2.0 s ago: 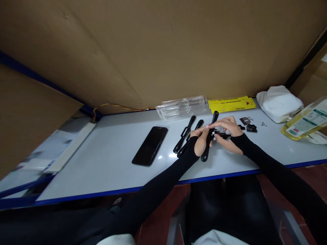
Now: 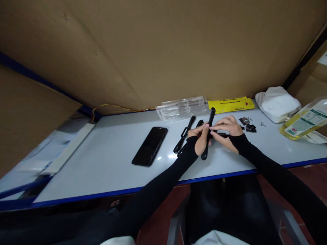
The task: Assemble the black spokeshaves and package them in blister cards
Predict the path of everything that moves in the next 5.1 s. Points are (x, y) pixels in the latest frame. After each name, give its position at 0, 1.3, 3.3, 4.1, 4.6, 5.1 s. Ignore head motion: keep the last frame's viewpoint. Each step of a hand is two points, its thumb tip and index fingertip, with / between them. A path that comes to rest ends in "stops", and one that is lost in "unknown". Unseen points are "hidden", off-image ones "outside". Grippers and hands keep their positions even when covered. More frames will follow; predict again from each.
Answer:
black spokeshave: (208, 133) (208, 129) (215, 125) stops
left hand: (212, 122)/(215, 124) (215, 124)/(214, 122) (219, 126)/(216, 129) (222, 127)/(218, 132) (220, 126)/(218, 132) (219, 124)/(218, 132)
right hand: (211, 132)/(209, 131) (218, 117)/(223, 123) (215, 124)/(220, 131) (217, 129)/(219, 124) (220, 129)/(218, 127) (220, 129)/(217, 125)

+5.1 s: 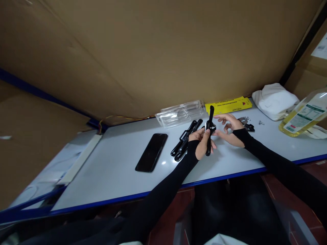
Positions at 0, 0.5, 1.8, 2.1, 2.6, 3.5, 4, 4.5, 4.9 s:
left hand: (214, 127)/(214, 134) (215, 128)/(216, 133) stops

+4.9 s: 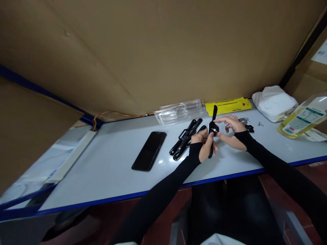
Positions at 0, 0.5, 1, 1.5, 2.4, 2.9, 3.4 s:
black spokeshave: (213, 130) (212, 130) (218, 124) (184, 135) stops
left hand: (217, 130)/(217, 135) (216, 130)/(218, 132) (217, 129)/(215, 123) (187, 132)/(187, 133) (198, 133)/(195, 131) (197, 131)/(196, 132) (196, 130)/(195, 137)
right hand: (219, 131)/(216, 131) (214, 129)/(214, 127) (217, 112)/(218, 121) (229, 121)/(231, 123) (236, 105)/(238, 106) unknown

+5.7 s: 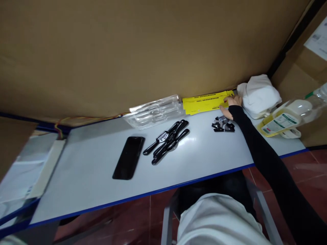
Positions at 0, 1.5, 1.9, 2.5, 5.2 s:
clear plastic blister tray: (154, 112) (154, 112) (159, 106) (179, 117) (146, 126)
right hand: (218, 105)/(224, 101) (218, 106)/(222, 103) (217, 109)/(220, 104) (216, 109)/(219, 105) (220, 127)/(215, 122)

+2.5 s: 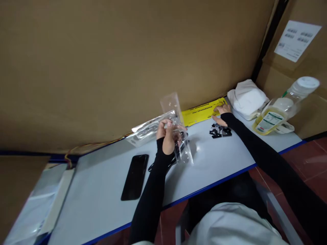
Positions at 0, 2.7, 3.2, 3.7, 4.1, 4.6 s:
clear plastic blister tray: (177, 129) (148, 143) stops
silver spokeshave blade: hidden hidden (212, 129) (202, 132) (192, 135) (191, 138)
right hand: (212, 116)/(214, 112) (218, 132)/(212, 128) (214, 131)/(213, 127) unknown

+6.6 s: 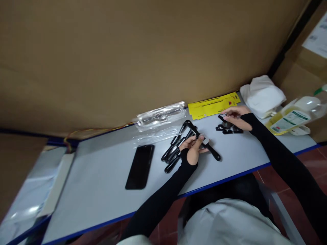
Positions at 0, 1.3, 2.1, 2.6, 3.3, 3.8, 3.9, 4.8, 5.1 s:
small black cap iron: (222, 118) (203, 137) (203, 138) (203, 139) (202, 141) stops
right hand: (221, 122)/(220, 119) (204, 140)/(204, 135) (204, 141)/(204, 135) (203, 141)/(202, 136) (220, 131)/(217, 129) (221, 124)/(218, 123) (221, 123)/(217, 119) (207, 142)/(207, 143) (201, 143)/(211, 142)

